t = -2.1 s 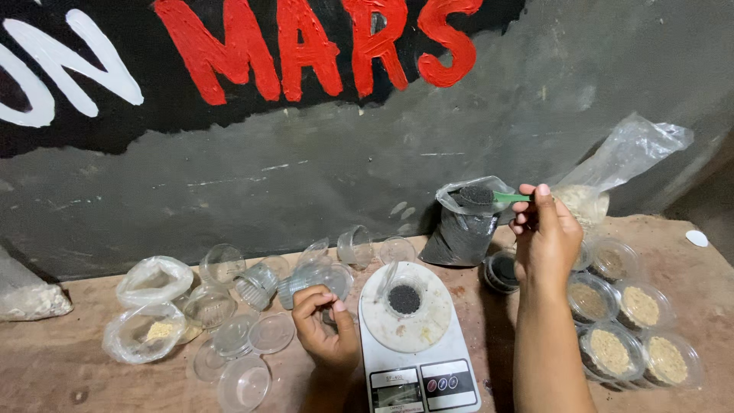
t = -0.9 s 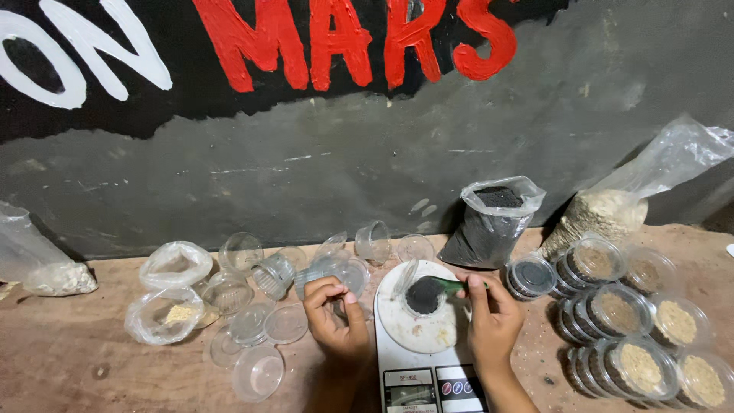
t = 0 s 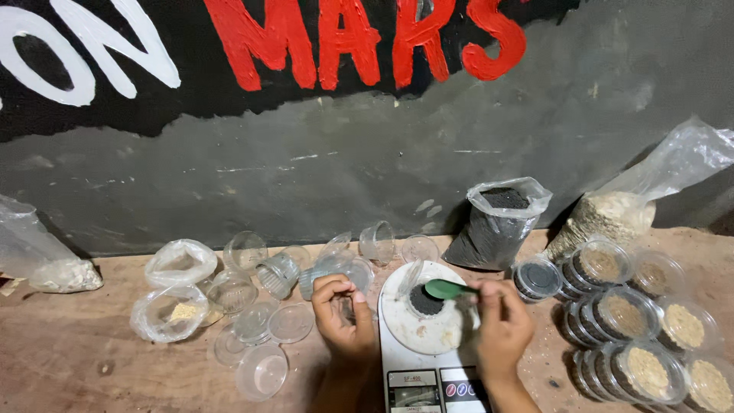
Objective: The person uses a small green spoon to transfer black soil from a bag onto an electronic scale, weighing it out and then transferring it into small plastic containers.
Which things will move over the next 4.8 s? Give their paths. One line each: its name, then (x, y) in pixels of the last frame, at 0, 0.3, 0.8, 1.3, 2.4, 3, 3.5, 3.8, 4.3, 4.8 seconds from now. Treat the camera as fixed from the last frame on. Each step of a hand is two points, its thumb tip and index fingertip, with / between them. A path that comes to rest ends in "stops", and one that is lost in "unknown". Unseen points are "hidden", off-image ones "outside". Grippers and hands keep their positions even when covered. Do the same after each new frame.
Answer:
small green plastic spoon: (456, 290) (485, 278) (512, 292) (554, 224) (523, 196) (530, 200) (533, 203) (519, 230) (462, 280) (450, 285)
left hand: (353, 294)/(348, 287) (331, 299)/(327, 281) (348, 303)/(341, 288) (343, 303)/(337, 288) (342, 299)/(334, 285) (343, 299)/(334, 286) (344, 298)/(338, 286) (345, 297)/(338, 285) (344, 298)/(334, 287) (345, 298)/(332, 287)
right hand: (485, 288)/(474, 285) (518, 267)/(505, 269) (533, 269)/(526, 275) (626, 229)/(601, 225) (551, 173)/(534, 183) (580, 184)/(558, 189) (595, 198)/(566, 198) (575, 220)/(548, 223) (498, 267)/(481, 267) (474, 277)/(461, 275)

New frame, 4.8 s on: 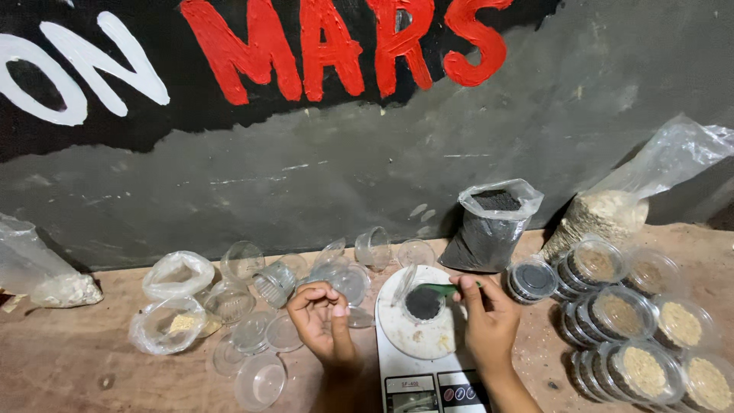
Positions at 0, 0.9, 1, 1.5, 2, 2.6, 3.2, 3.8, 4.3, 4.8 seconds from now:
small green plastic spoon: (443, 289) (443, 295) (443, 297) (516, 229) (511, 198) (515, 198) (524, 200) (491, 247) (449, 291) (435, 303)
right hand: (466, 280)/(454, 278) (457, 289)/(449, 291) (457, 290)/(450, 293) (556, 233)/(536, 230) (521, 177)/(510, 190) (545, 175)/(528, 184) (569, 183)/(549, 190) (536, 238)/(514, 240) (476, 282)/(463, 279) (453, 313)/(445, 311)

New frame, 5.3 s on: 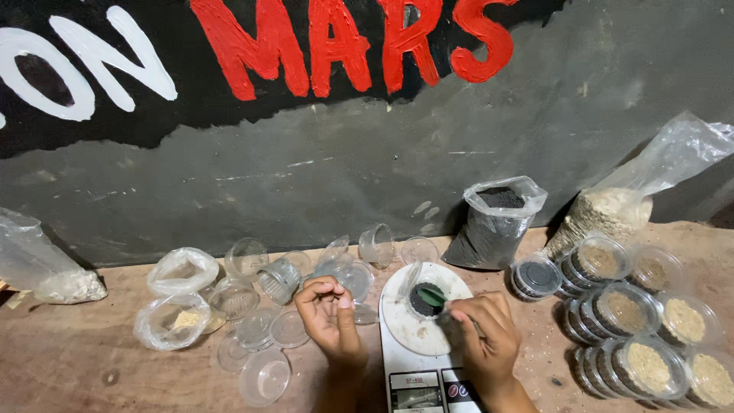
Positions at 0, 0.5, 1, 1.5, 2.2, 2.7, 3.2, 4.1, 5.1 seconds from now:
small green plastic spoon: (439, 301) (547, 206) (511, 199) (518, 201) (522, 202) (522, 202) (523, 203) (491, 239) (449, 291)
right hand: (453, 314)/(447, 311) (587, 199)/(572, 200) (525, 174)/(515, 186) (548, 177)/(533, 187) (568, 189)/(552, 194) (565, 200)/(550, 202) (553, 206)/(550, 205) (526, 241)/(520, 238) (475, 300)/(469, 295)

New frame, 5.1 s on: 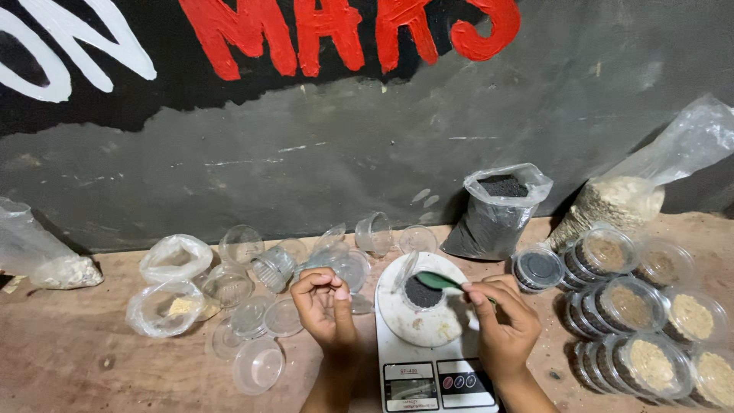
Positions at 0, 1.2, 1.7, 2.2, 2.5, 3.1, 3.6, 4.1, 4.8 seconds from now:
small green plastic spoon: (445, 283) (521, 226) (529, 190) (449, 280) (448, 285) (453, 281) (467, 263) (539, 188) (444, 281)
right hand: (471, 293)/(465, 288) (559, 251)/(545, 255) (566, 183)/(551, 184) (476, 282)/(468, 277) (476, 277)/(464, 278) (487, 265)/(475, 266) (510, 257)/(494, 258) (588, 185)/(572, 187) (467, 286)/(465, 278)

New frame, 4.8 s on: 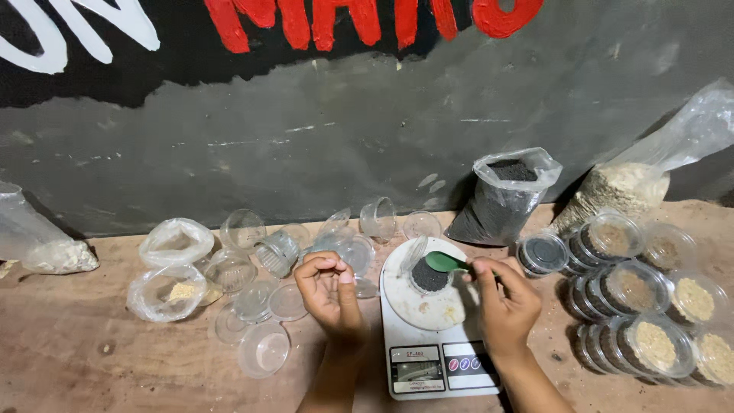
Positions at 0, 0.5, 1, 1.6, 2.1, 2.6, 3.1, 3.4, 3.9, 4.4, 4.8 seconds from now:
small green plastic spoon: (454, 264) (452, 271) (449, 276) (494, 230) (565, 159) (498, 223) (454, 267) (453, 272) (457, 261) (467, 248) (550, 175)
right hand: (477, 268)/(475, 261) (483, 266)/(471, 265) (482, 263)/(469, 265) (540, 217)/(524, 223) (630, 147)/(605, 157) (547, 225)/(528, 229) (471, 256)/(465, 264) (475, 253)/(464, 260) (492, 240)/(475, 248) (512, 231)/(494, 241) (622, 165)/(588, 172)

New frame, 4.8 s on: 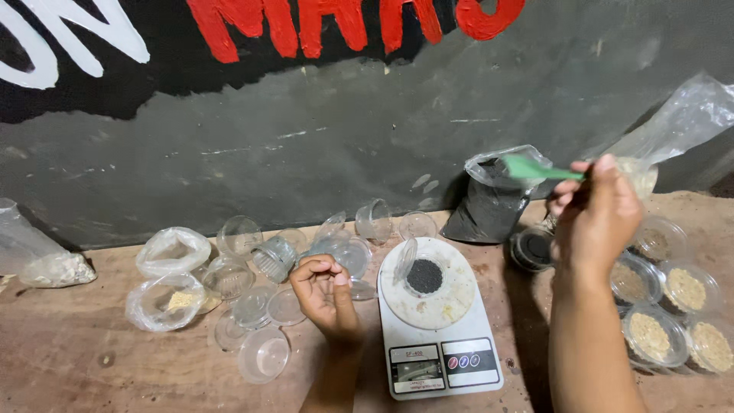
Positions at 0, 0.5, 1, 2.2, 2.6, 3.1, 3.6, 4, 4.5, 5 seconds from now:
small green plastic spoon: (539, 171) (498, 202) (449, 266) (452, 257) (451, 259) (454, 259) (451, 259) (495, 224) (545, 167) (441, 269)
left hand: (337, 275)/(329, 268) (336, 274)/(327, 267) (337, 274)/(328, 266) (338, 274)/(329, 266) (336, 274)/(328, 266) (364, 260)/(360, 255) (353, 267)/(354, 264) (340, 269)/(339, 267) stops
right hand: (608, 158)/(576, 167) (562, 210)/(540, 206) (470, 259)/(469, 253) (488, 234)/(472, 242) (489, 234)/(471, 244) (492, 232)/(477, 243) (487, 237)/(470, 247) (542, 204)/(529, 210) (571, 173)/(560, 172) (470, 248)/(463, 249)

